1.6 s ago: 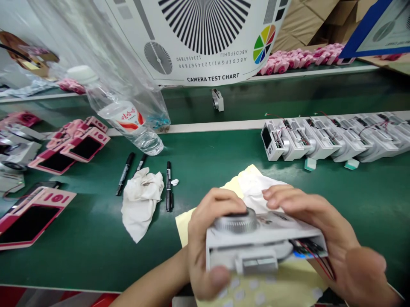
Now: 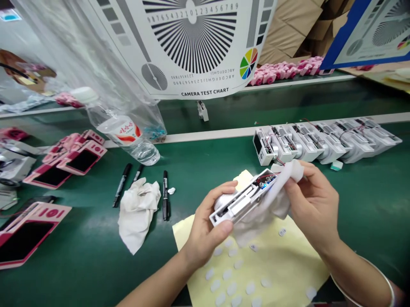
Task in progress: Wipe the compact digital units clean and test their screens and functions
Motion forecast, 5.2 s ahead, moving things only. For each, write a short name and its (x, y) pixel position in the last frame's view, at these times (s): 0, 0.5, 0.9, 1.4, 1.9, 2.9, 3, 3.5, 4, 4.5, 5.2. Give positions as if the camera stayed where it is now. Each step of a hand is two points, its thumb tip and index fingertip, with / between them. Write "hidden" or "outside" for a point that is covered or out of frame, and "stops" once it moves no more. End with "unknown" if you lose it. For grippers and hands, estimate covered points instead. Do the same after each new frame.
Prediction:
white compact digital camera: (243, 198) (243, 213) (243, 215) (245, 218) (242, 206) (244, 207) (240, 206) (240, 204) (230, 185) (236, 191) (222, 184)
white wiping cloth: (272, 203) (276, 219) (269, 222) (286, 231) (305, 201) (279, 236) (281, 242) (281, 236) (276, 220) (262, 218) (269, 216)
left hand: (232, 227)/(234, 193) (248, 249)/(244, 210) (249, 250)/(243, 211) (248, 261)/(242, 215) (219, 208)/(230, 195) (221, 194)/(231, 187) (217, 190)/(228, 186) (208, 180)/(234, 188) (225, 197)/(226, 185) (227, 195)/(221, 187) (225, 211)/(192, 165)
right hand: (282, 179)/(281, 178) (273, 225)/(273, 224) (276, 216)/(277, 215) (286, 218)/(295, 235) (328, 165)/(325, 161) (266, 177)/(253, 174) (260, 190)/(250, 168) (276, 182)/(257, 169) (284, 165)/(269, 162) (285, 197)/(257, 164) (280, 178)/(277, 157)

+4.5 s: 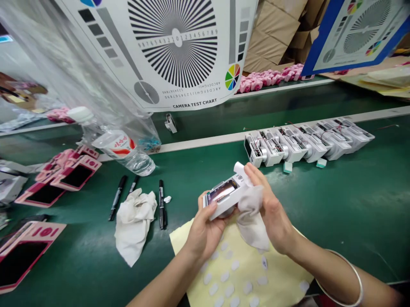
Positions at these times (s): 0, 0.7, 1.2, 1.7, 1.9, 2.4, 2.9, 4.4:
white compact digital camera: (227, 194) (213, 189) (234, 214) (231, 203) (231, 203) (231, 203) (231, 204) (270, 259)
white wiping cloth: (252, 217) (261, 217) (243, 193) stops
left hand: (218, 198)/(214, 192) (216, 213)/(184, 173) (229, 258)/(205, 180) (228, 224)/(214, 181) (229, 224)/(214, 181) (228, 223)/(212, 183) (228, 223)/(214, 183) (233, 277)/(221, 263)
right hand: (268, 195)/(244, 168) (265, 179)/(262, 160) (260, 207)/(249, 186) (250, 202)/(246, 180) stops

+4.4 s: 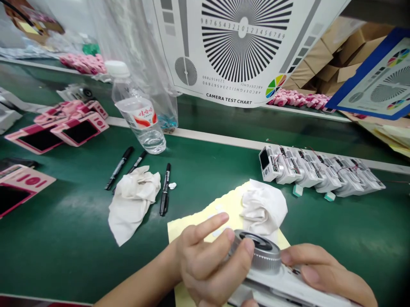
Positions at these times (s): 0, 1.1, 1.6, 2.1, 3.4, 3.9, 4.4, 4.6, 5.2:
white compact digital camera: (275, 280) hidden hidden (274, 241) (288, 260) (281, 252) (270, 222) (264, 236) (277, 232)

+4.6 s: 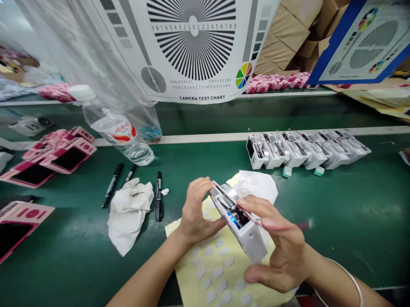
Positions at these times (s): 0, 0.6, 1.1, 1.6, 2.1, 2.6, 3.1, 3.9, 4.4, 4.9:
white compact digital camera: (238, 220) (252, 215) (245, 208) (218, 200) (229, 211) (234, 219) (229, 228) (232, 205) (216, 230) (228, 205)
left hand: (224, 206)/(217, 184) (246, 249)/(239, 199) (223, 241)/(224, 188) (216, 217)/(197, 178) (214, 245)/(193, 185) (218, 258)/(199, 197) (244, 254)/(201, 209) (217, 220)/(224, 189) (194, 199)/(205, 192) (194, 205)/(195, 164)
right hand: (246, 280)/(264, 224) (266, 258)/(260, 186) (275, 216)/(261, 182) (245, 203)/(231, 183) (262, 227)/(247, 188) (274, 223)/(248, 196) (240, 199)/(228, 187) (240, 199)/(240, 186) (233, 212)/(229, 202) (252, 203)/(247, 184)

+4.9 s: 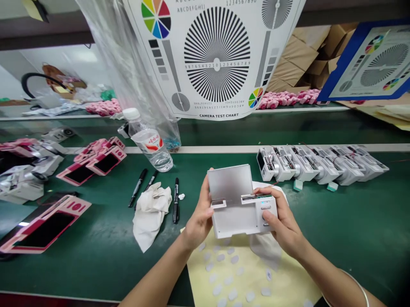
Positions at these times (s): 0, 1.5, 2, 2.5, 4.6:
white compact digital camera: (242, 209) (207, 238) (208, 231) (226, 247) (240, 267)
left hand: (214, 206)/(214, 171) (195, 206)/(195, 231) (189, 204)/(200, 223) (207, 203)/(186, 231) unknown

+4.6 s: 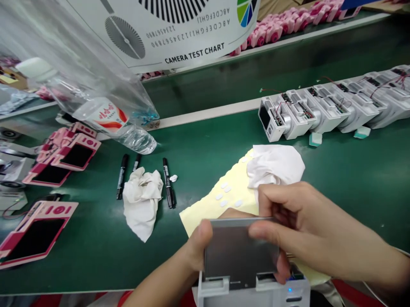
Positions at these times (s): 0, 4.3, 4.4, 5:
white compact digital camera: (251, 277) (250, 274) (249, 277) (245, 269)
white wiping cloth: (275, 167) (270, 180) (280, 165) (265, 159)
right hand: (241, 230)/(274, 231) (270, 155)/(269, 161) (288, 142)/(283, 140) (245, 206)/(237, 179)

